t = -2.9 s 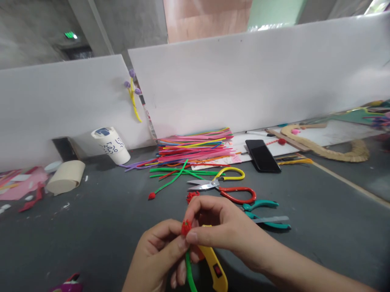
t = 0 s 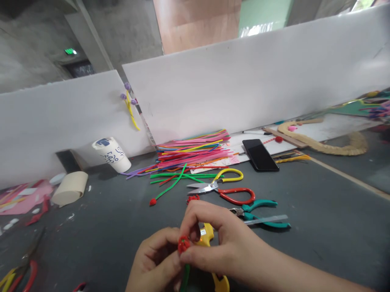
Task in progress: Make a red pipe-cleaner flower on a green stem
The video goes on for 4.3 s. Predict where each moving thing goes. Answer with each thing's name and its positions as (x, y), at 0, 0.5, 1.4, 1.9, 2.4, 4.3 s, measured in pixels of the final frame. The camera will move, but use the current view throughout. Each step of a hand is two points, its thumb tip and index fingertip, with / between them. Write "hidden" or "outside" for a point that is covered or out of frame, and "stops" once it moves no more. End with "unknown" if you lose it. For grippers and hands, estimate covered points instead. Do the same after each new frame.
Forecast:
red pipe-cleaner flower on green stem: (184, 247) (180, 245) (181, 238) (167, 229) (144, 219) (172, 228)
yellow hot glue gun: (206, 238) (206, 238) (206, 238) (200, 240) (205, 210) (242, 248)
right hand: (182, 260)/(187, 249) (186, 244)/(180, 244) (185, 244)/(182, 235) (199, 249)/(212, 251) (208, 221)/(206, 219) (222, 261)/(224, 276)

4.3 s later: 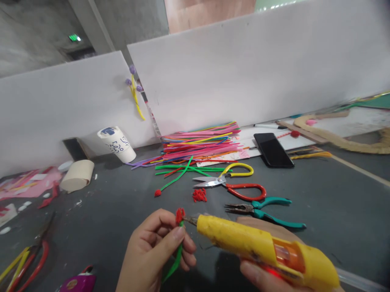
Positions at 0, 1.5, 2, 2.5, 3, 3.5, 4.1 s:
red pipe-cleaner flower on green stem: (180, 221) (179, 219) (171, 213) (171, 215) (179, 215) (187, 218) (191, 222)
yellow hot glue gun: (262, 250) (255, 251) (219, 227) (216, 242) stops
left hand: (192, 223)/(181, 233) (192, 222)/(183, 232) (180, 216)/(175, 223) (183, 221)/(174, 225) (187, 219)/(181, 224) (194, 221)/(188, 226) (195, 226)/(193, 232)
right hand: (235, 261)/(236, 277) (235, 263)/(229, 267) (213, 240)/(211, 245) (210, 202)/(215, 206) (199, 196)/(201, 191) (201, 215)/(199, 214) (200, 217)/(199, 225)

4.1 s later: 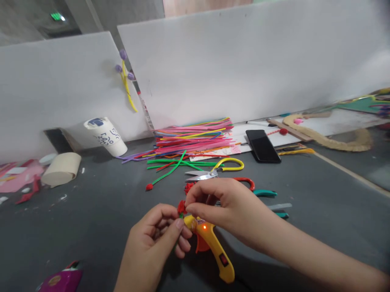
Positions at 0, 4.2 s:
red pipe-cleaner flower on green stem: (182, 213) (180, 226)
left hand: (186, 217)/(183, 223) (187, 233)/(185, 235)
right hand: (191, 208)/(189, 216) (173, 234)/(181, 229)

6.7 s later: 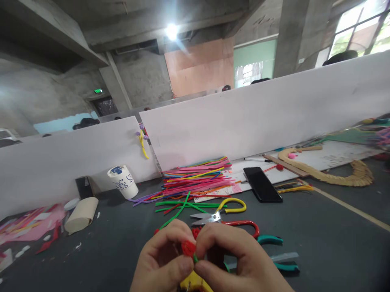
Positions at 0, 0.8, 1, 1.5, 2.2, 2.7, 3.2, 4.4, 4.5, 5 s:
red pipe-cleaner flower on green stem: (191, 253) (190, 251) (188, 257) (194, 270) (190, 249) (192, 254) (193, 247) (196, 251) (196, 251) (194, 253)
right hand: (196, 263)/(199, 268) (200, 262)/(202, 272) (198, 260)/(196, 272) (192, 266)/(189, 274) (190, 261)/(190, 265) (187, 265)/(195, 263) (189, 262)/(196, 261) (208, 246)/(198, 248) (207, 246)/(199, 249) (203, 246)/(193, 246)

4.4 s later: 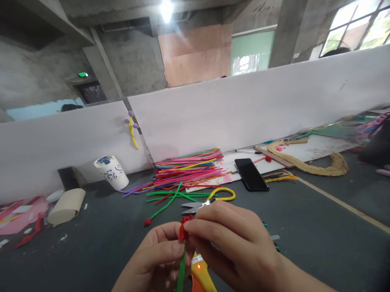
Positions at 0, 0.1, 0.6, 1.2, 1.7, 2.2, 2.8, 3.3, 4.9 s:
red pipe-cleaner flower on green stem: (183, 239) (183, 239) (181, 242) (180, 239) (176, 235) (148, 235) (125, 268) (151, 257) (159, 262)
yellow hot glue gun: (200, 270) (200, 270) (200, 270) (200, 270) (200, 270) (196, 266) (199, 235) (219, 247) (213, 273)
left hand: (188, 244)/(191, 236) (189, 245)/(193, 238) (191, 247)/(186, 245) (191, 244)/(187, 241) (187, 239)/(183, 240) (157, 235)/(150, 244) (136, 263)/(134, 281) (157, 254)/(159, 260) (163, 262)/(161, 261)
right hand: (196, 234)/(185, 236) (195, 234)/(186, 237) (191, 234)/(181, 234) (192, 239)/(185, 246) (191, 229)/(183, 231) (201, 265)/(213, 271) (206, 248)/(205, 252) (208, 266)/(199, 277) outside

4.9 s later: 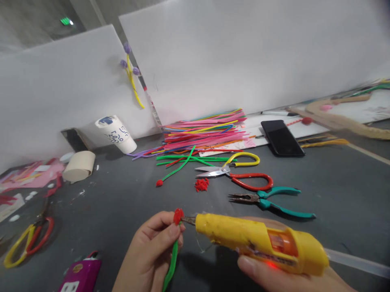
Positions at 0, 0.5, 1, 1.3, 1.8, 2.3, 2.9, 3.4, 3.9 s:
red pipe-cleaner flower on green stem: (177, 222) (177, 222) (175, 220) (150, 213) (175, 211) (178, 211) (182, 213) (180, 217) (188, 224)
yellow hot glue gun: (259, 243) (259, 244) (256, 246) (228, 227) (215, 221) (214, 226) stops
left hand: (183, 223)/(180, 221) (186, 223)/(180, 221) (180, 220)/(176, 227) (157, 220)/(152, 219) (184, 211)/(181, 214) (186, 212)/(184, 218) (190, 214)/(189, 219) (187, 219)/(189, 227) (196, 227)/(195, 226)
right hand: (235, 260)/(239, 265) (237, 265)/(239, 275) (232, 259)/(235, 267) (228, 259)/(213, 244) (212, 233)/(237, 249) (203, 185)/(202, 177) (203, 210)/(202, 214) (195, 214)/(192, 223) (197, 218)/(199, 228)

